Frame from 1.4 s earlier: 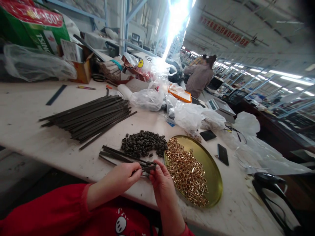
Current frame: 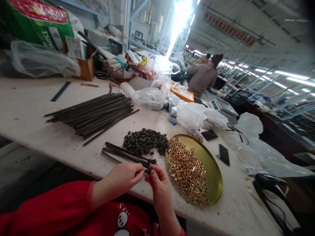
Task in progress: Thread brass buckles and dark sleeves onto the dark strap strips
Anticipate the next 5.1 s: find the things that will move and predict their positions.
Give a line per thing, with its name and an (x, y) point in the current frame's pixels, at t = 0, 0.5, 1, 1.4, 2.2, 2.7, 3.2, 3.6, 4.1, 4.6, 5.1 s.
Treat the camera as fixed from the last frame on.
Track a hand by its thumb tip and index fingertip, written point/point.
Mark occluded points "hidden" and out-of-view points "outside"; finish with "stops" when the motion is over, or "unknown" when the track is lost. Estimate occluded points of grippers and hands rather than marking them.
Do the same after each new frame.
dark strap strip: (144, 170) (143, 174) (139, 163) (139, 168) (136, 169) (139, 164) (141, 164) (141, 167) (138, 162) (139, 166) (139, 168)
small dark sleeve: (149, 171) (148, 173) (136, 164) (136, 168) (132, 171) (135, 166) (137, 166) (136, 170) (134, 166) (135, 168) (136, 170)
brass buckle: hidden hidden hidden (170, 151) (147, 170) (146, 167) (150, 168) (149, 169) (148, 165) stops
left hand: (143, 172)/(140, 181) (142, 177)/(140, 183) (146, 165)/(145, 167) (145, 168)/(142, 172) (144, 173)/(140, 176) (147, 169)/(144, 171) (150, 170)/(146, 171) (147, 172)/(145, 174) (144, 166)/(141, 169) (146, 167)/(141, 171) (147, 169)/(143, 175)
right hand: (152, 170)/(150, 166) (151, 173)/(151, 170) (166, 158)/(164, 162) (172, 156)/(169, 157) (146, 172)/(145, 173) (147, 169)/(146, 172) (147, 172)/(148, 172) (146, 171)/(147, 173) (148, 168)/(146, 167) (149, 167)/(148, 169) (147, 168)/(148, 171)

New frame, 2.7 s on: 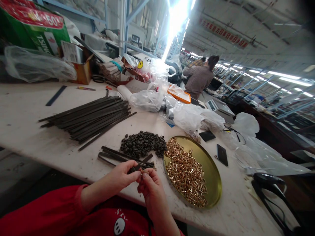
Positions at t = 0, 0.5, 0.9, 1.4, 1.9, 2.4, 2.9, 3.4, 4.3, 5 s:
dark strap strip: (135, 168) (138, 168) (137, 171) (134, 167) (136, 170) (136, 172) (136, 170) (136, 171) (137, 179) (139, 176)
brass buckle: (142, 171) (146, 173) (146, 173) (145, 169) (145, 169) (147, 170) (146, 170) (146, 170) (147, 177) (139, 180)
left hand: (143, 173)/(140, 175) (146, 174)/(143, 175) (144, 176)/(142, 179) (141, 170)/(138, 174) (142, 171)/(138, 176) (144, 173)/(140, 180) (143, 172)/(139, 176) (144, 172)/(140, 177) (137, 180)/(131, 191) (139, 180)/(136, 184)
right hand: (143, 173)/(143, 176) (144, 176)/(145, 177) (142, 175)/(143, 178) (145, 172)/(143, 171) (145, 171)/(144, 173) (144, 172)/(144, 175) (145, 172)/(144, 170) (146, 172)/(145, 168) (146, 178)/(146, 169) (142, 176)/(140, 179)

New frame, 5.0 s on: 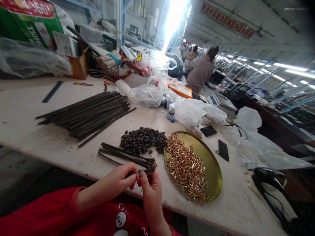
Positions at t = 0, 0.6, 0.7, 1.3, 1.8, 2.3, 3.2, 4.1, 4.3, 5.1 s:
dark strap strip: (139, 173) (143, 174) (143, 174) (142, 176) (139, 184) (144, 187) (138, 179) (138, 160) (137, 158) (142, 167)
brass buckle: (139, 176) (138, 176) (138, 176) (139, 175) (138, 179) (141, 185) (140, 178) (141, 160) (140, 158) (143, 165)
small dark sleeve: hidden hidden hidden hidden hidden hidden hidden (153, 150) (150, 149) (147, 165)
left hand: (139, 176)/(136, 181) (138, 179)/(136, 182) (138, 180)/(136, 182) (141, 176)/(135, 179) (142, 180)/(139, 183) (141, 186)/(140, 186) (137, 181)/(140, 173) (143, 161)/(140, 167) (143, 158)/(139, 164) (145, 168)/(148, 165)
right hand: (142, 172)/(141, 176) (144, 171)/(143, 175) (143, 172)/(144, 175) (147, 178)/(141, 176) (138, 187)/(138, 185) (144, 189)/(147, 188) (146, 184)/(141, 177) (152, 154)/(149, 152) (153, 151)/(148, 151) (148, 165)/(148, 163)

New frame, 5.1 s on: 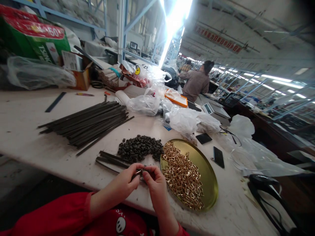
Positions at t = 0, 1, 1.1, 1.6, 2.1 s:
dark strap strip: (137, 174) (134, 181) (134, 182) (136, 191) (137, 199)
brass buckle: (139, 172) (138, 177) (139, 178) (146, 188) (146, 197)
small dark sleeve: (142, 172) (133, 183) (133, 182) (133, 191) (134, 199)
left hand: (140, 175)/(144, 172) (136, 175)/(133, 173) (137, 177)/(132, 180) (132, 198)/(141, 188) (133, 199)/(130, 207)
right hand: (143, 172)/(144, 170) (136, 179)/(135, 172) (135, 180)/(135, 174) (139, 185)/(139, 188) (137, 198)/(136, 200)

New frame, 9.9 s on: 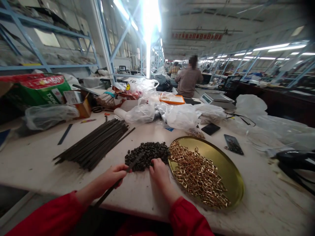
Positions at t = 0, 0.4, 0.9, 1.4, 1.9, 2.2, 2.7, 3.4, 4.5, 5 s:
dark strap strip: (120, 179) (131, 197) (141, 191) (140, 184) (144, 191) (148, 190) (149, 186) (144, 185) (139, 180) (140, 185)
small dark sleeve: (152, 165) (155, 175) (159, 177) (158, 180) (153, 187) (149, 189) (150, 185) hidden hidden hidden
brass buckle: hidden hidden hidden hidden hidden hidden hidden (178, 156) (145, 185) (146, 186)
left hand: (125, 172)/(130, 172) (132, 198)/(138, 196) (139, 194)/(147, 192) (136, 186)/(140, 182) (141, 190)/(139, 200) (147, 191)/(146, 201) (150, 187)/(152, 186) (145, 187)/(145, 193) (145, 183)/(143, 186) (144, 188)/(146, 189)
right hand: (153, 167)/(150, 164) (155, 176)/(157, 177) (159, 176)/(158, 173) (157, 177)/(157, 177) (151, 185)/(153, 184) (151, 188)/(151, 189) (148, 185)/(149, 182) (178, 159)/(176, 161) (145, 188)/(145, 186) (147, 185)/(146, 181)

